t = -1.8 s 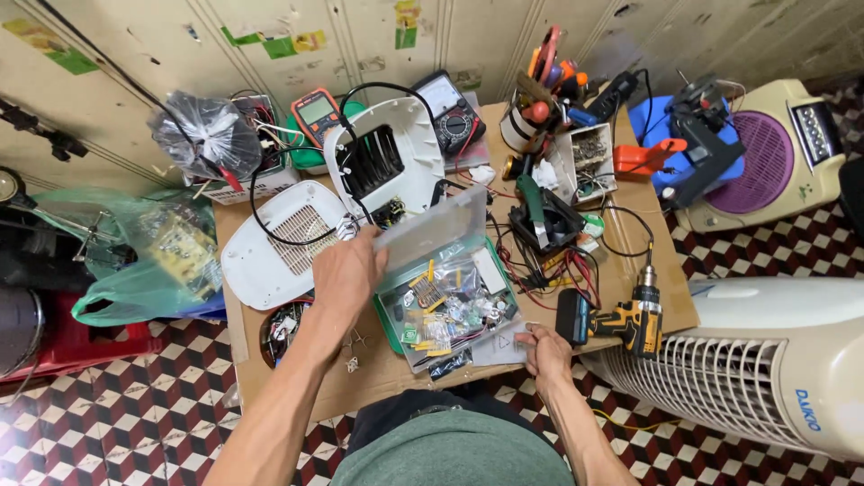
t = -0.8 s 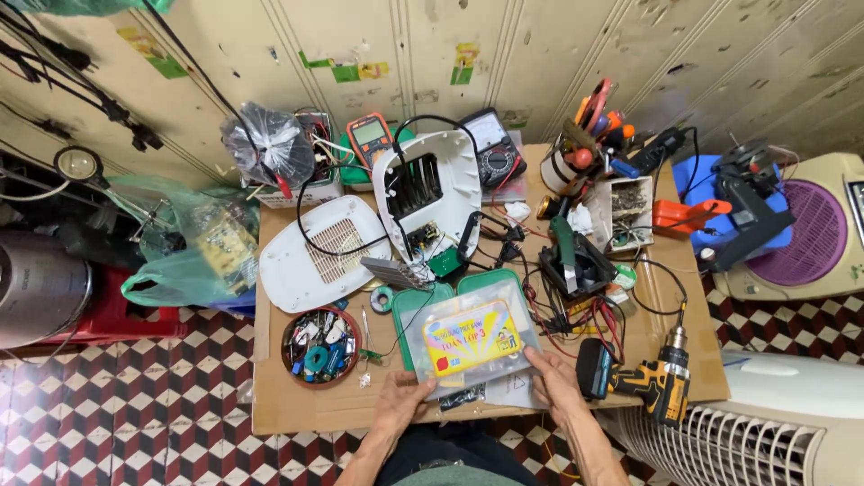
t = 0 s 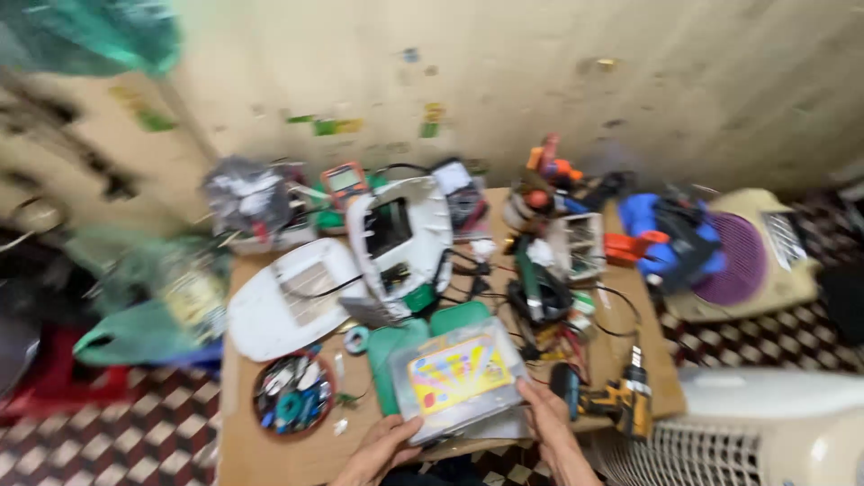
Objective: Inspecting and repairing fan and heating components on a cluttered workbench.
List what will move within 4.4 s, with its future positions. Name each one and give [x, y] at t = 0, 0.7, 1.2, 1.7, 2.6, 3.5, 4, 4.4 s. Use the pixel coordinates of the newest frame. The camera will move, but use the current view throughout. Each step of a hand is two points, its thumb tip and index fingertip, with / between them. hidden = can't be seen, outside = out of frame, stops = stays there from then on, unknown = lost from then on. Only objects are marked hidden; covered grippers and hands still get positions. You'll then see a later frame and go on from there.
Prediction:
clear plastic box with yellow label: [459, 377] [529, 371] [513, 356] [446, 334] [314, 474] [453, 379] [446, 365] [446, 365]
finned metal heating element: [367, 311] [367, 311] [367, 311] [367, 311] [367, 311] [367, 311] [367, 311] [376, 328]
left hand: [415, 418]/[416, 421] [465, 360]/[461, 352] [487, 375]/[486, 363] [432, 368]/[420, 351] outside [457, 412]/[468, 422] [357, 354]/[361, 362] [355, 325]/[360, 335]
right hand: [521, 384]/[515, 389] [573, 441]/[565, 435] unknown

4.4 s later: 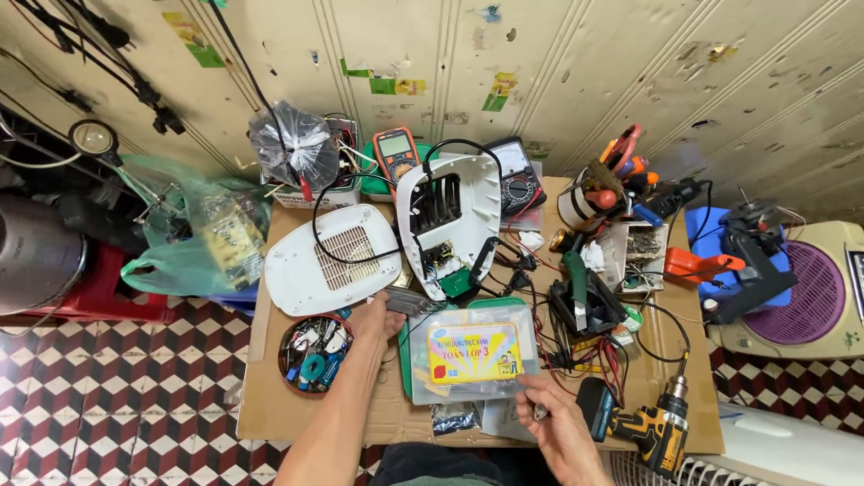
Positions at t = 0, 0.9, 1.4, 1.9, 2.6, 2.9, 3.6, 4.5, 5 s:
finned metal heating element: [409, 302] [418, 317] [418, 306] [429, 305] [466, 284] [441, 260] [466, 304] [496, 347] [499, 356]
black plastic square frame: [483, 258] [483, 258] [492, 250] [491, 246] [491, 246] [482, 257] [529, 279] [522, 305] [496, 309]
small metal component: [540, 412] hidden hidden hidden hidden hidden [583, 343] [577, 369] [557, 380]
left hand: [388, 295]/[392, 306] [420, 348]/[402, 341] [415, 344]/[391, 332] [424, 336]/[415, 325] [440, 319]/[435, 292] [423, 301]/[408, 290] [460, 327]/[449, 310] [482, 399]/[494, 378] [420, 307]/[426, 303]
right hand: [534, 388]/[519, 381] [500, 294]/[487, 309] [488, 259]/[486, 267] [481, 300]/[461, 309] [497, 273]/[488, 285] [468, 279]/[482, 272] [589, 307]/[566, 283] [590, 335]/[562, 305] [558, 340]/[532, 309]

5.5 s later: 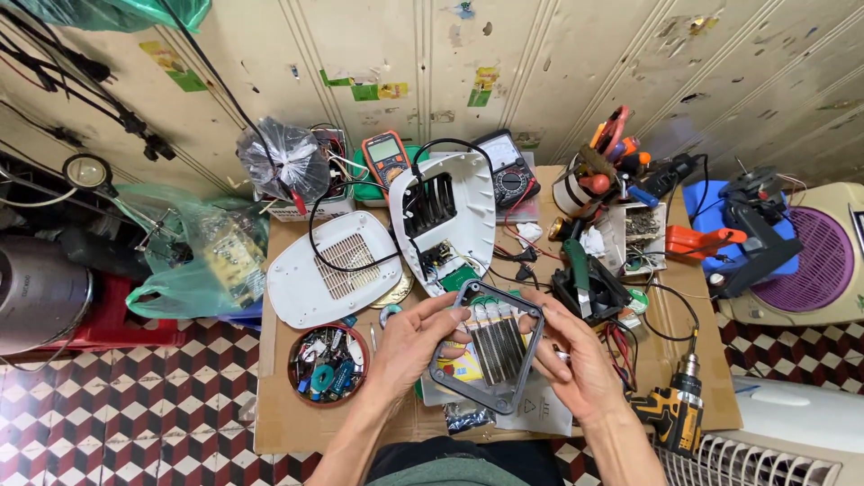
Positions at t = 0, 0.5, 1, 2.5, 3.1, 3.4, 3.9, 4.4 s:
finned metal heating element: [497, 350] [497, 350] [497, 350] [497, 350] [525, 344] [511, 340] [510, 342] [502, 354]
black plastic square frame: [487, 346] [489, 315] [493, 322] [476, 352] [594, 343] [625, 353] [604, 346] [587, 340]
left hand: [456, 311]/[457, 296] [482, 371]/[504, 340] [489, 373]/[497, 353] [438, 329]/[454, 343] [482, 370]/[517, 336] [506, 372]/[548, 350] [495, 368]/[543, 355] [488, 358]/[524, 345]
right hand: [553, 310]/[524, 294] [547, 304]/[531, 279] [541, 300]/[527, 281] [556, 368]/[545, 374] [591, 386]/[586, 381] [602, 394]/[605, 395] [589, 386]/[590, 383] [580, 379]/[581, 372]

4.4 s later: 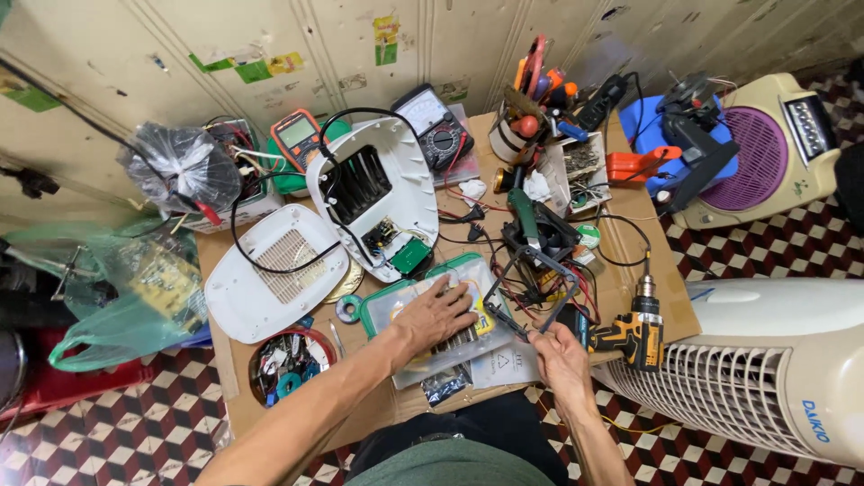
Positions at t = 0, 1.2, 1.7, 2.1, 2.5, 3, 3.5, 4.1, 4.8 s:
finned metal heating element: [445, 328] [428, 212] [438, 207] [439, 211] [461, 221] [464, 221] [466, 239] [444, 248] [436, 209]
black plastic square frame: [531, 296] [467, 230] [465, 224] [464, 221] [478, 230] [480, 230] [474, 249] [458, 260] [448, 221]
left hand: [441, 331]/[474, 311] [437, 233]/[423, 203] [465, 251]/[427, 203] [466, 261]/[425, 194] [478, 278]/[446, 206] [479, 272]/[452, 205] [416, 207]/[426, 212] [454, 214]/[463, 239] [432, 201]/[442, 216]
right hand: [531, 334]/[531, 327] [474, 276]/[486, 259] [462, 288]/[472, 270] [494, 262]/[480, 258] [506, 230]/[492, 248] [510, 235]/[499, 254] [511, 253]/[503, 248] [495, 245]/[486, 244] [434, 209]/[477, 202]

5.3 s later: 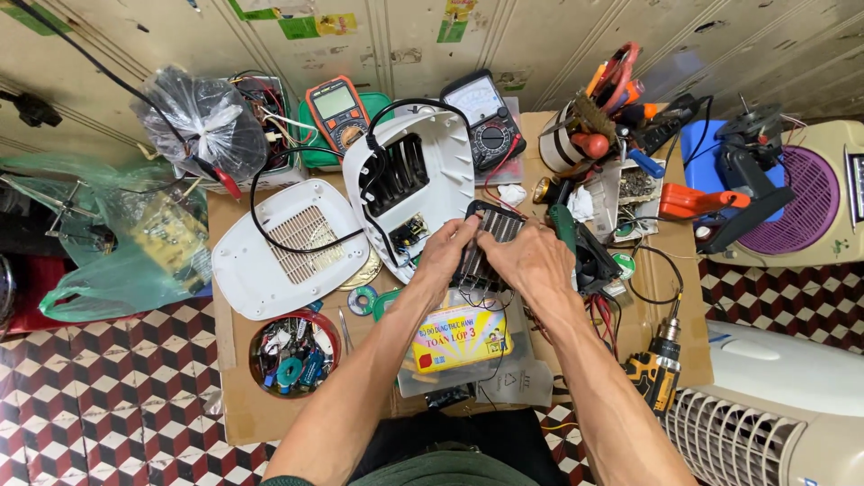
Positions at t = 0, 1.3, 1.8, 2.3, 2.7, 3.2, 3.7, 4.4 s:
finned metal heating element: [486, 247] [483, 246] [478, 247] [476, 248] [475, 249] [478, 249] [478, 248] [468, 251]
black plastic square frame: [487, 244] [484, 245] [478, 246] [476, 249] [475, 250] [477, 251] [478, 249] [468, 252]
left hand: [472, 218]/[479, 231] [463, 216]/[477, 227] [464, 212]/[476, 224] [445, 214]/[467, 224] [450, 218]/[468, 227] [454, 220]/[467, 232] [456, 228]/[468, 233] [449, 247]/[458, 237]
right hand: [482, 234]/[520, 242] [470, 232]/[515, 237] [474, 235]/[513, 223] [523, 248]/[504, 261] [510, 258]/[501, 252] [517, 252]/[499, 260] [506, 256]/[500, 250] [500, 253]/[490, 255]

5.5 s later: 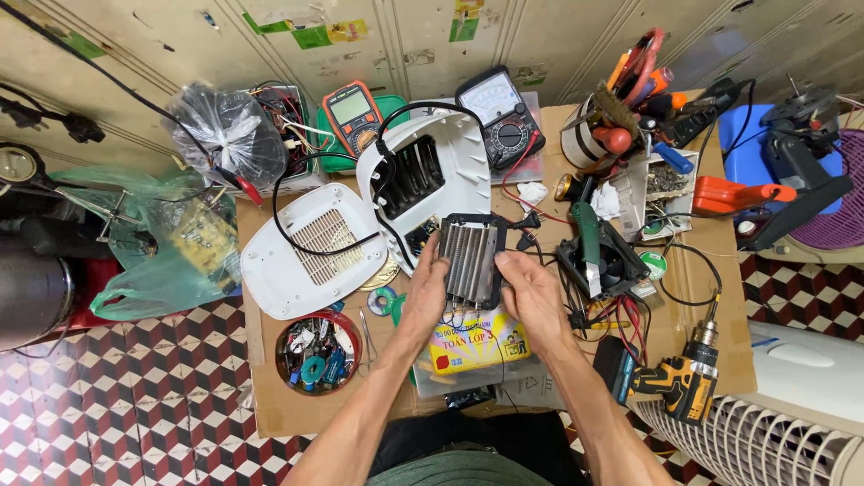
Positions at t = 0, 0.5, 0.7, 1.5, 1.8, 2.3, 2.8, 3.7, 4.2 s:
finned metal heating element: [468, 262] [458, 269] [463, 267] [483, 282] [487, 281] [429, 275] [412, 261] [422, 254] [427, 253]
black plastic square frame: [473, 261] [464, 272] [465, 272] [487, 278] [489, 278] [439, 273] [412, 261] [425, 252] [428, 251]
left hand: [444, 260]/[438, 233] [478, 289]/[430, 246] [485, 297]/[425, 243] [495, 317]/[446, 249] [500, 317]/[451, 258] [411, 277]/[432, 263] [374, 260]/[418, 252] [389, 260]/[423, 253] [393, 259]/[428, 252]
right hand: [498, 263]/[489, 262] [494, 274]/[483, 283] [501, 280]/[490, 300] [509, 302]/[496, 306] [514, 303]/[508, 303] [477, 296]/[458, 305] [487, 340]/[494, 314] [392, 290]/[459, 233] [396, 289]/[466, 236]

